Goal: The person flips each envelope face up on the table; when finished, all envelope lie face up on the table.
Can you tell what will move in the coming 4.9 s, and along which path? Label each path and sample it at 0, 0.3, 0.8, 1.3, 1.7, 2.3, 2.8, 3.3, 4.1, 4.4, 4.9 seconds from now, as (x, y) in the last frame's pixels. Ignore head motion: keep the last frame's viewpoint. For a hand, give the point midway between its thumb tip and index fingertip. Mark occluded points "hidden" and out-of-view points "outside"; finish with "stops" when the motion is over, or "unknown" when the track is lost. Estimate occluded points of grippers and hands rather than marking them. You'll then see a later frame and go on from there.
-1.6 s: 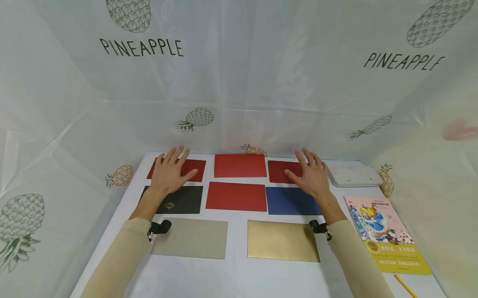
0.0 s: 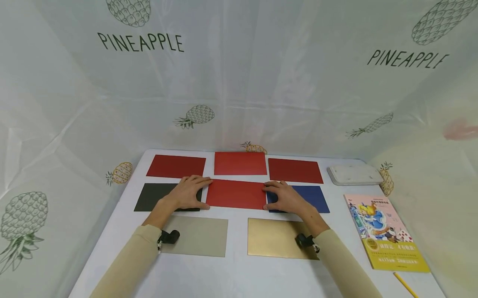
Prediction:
bright red envelope: (236, 195) (236, 195) (237, 195) (237, 195) (236, 195) (234, 192) (234, 191) (233, 183) (234, 180) (234, 185) (234, 187)
left hand: (211, 196) (210, 196) (210, 197) (209, 199) (208, 198) (204, 195) (200, 189) (199, 191) (202, 191) (202, 189) (204, 195)
right hand: (265, 200) (265, 201) (265, 202) (265, 202) (264, 203) (265, 199) (269, 194) (269, 184) (263, 186) (260, 188) (260, 191)

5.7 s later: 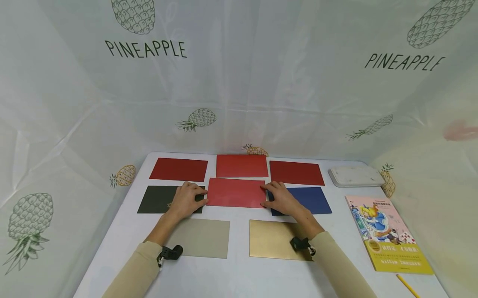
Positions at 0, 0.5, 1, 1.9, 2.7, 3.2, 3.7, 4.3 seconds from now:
left hand: (207, 199) (208, 200) (207, 200) (205, 198) (151, 207) (143, 212) stops
right hand: (263, 197) (262, 199) (262, 200) (259, 197) (213, 203) (201, 205) stops

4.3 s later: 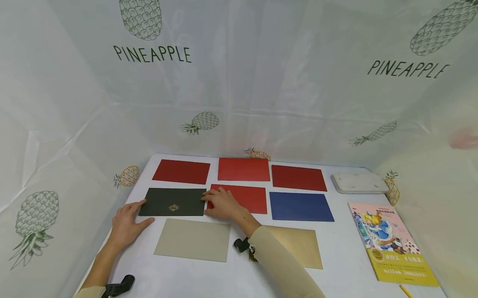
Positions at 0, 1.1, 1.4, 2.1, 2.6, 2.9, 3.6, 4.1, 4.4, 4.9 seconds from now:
left hand: (146, 213) (141, 206) (134, 204) (132, 205) (138, 200) (143, 201) (147, 203) (147, 207) stops
right hand: (202, 209) (200, 210) (202, 205) (203, 198) (201, 198) (200, 200) (200, 202) stops

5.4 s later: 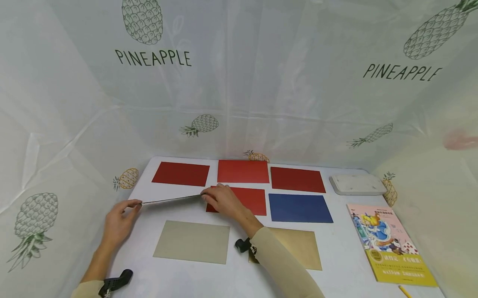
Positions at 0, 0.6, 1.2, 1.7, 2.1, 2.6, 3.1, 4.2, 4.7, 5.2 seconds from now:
left hand: (136, 208) (135, 207) (138, 204) (143, 207) (143, 211) (143, 211) (157, 213) (164, 230) stops
right hand: (201, 199) (207, 192) (203, 195) (200, 204) (200, 209) (201, 208) (225, 214) (229, 246) stops

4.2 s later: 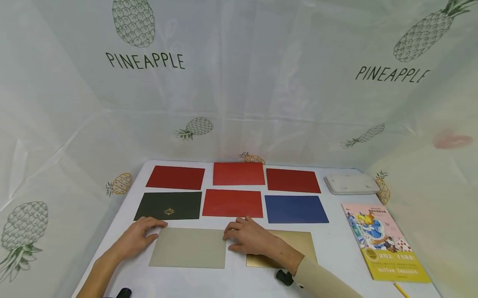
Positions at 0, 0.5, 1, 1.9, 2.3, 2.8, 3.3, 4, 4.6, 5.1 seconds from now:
beige envelope: (188, 248) (188, 248) (188, 247) (188, 247) (188, 242) (189, 228) (194, 227) (200, 236) (202, 241) (202, 244)
left hand: (160, 235) (159, 234) (159, 234) (156, 232) (154, 230) (157, 229) (154, 229) (165, 234) (170, 242) (170, 247)
right hand: (226, 249) (224, 249) (225, 248) (222, 262) (223, 257) (227, 236) (229, 228) (232, 226) (232, 234) (233, 236)

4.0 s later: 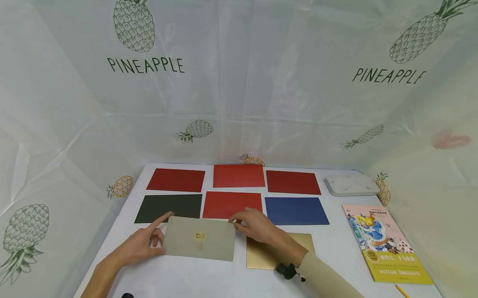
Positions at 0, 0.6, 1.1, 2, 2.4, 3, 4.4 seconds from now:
left hand: (165, 237) (170, 244) (171, 249) (205, 234) (239, 245) (251, 260) (256, 256)
right hand: (232, 227) (232, 236) (233, 238) (284, 220) (308, 228) (309, 246) (308, 243)

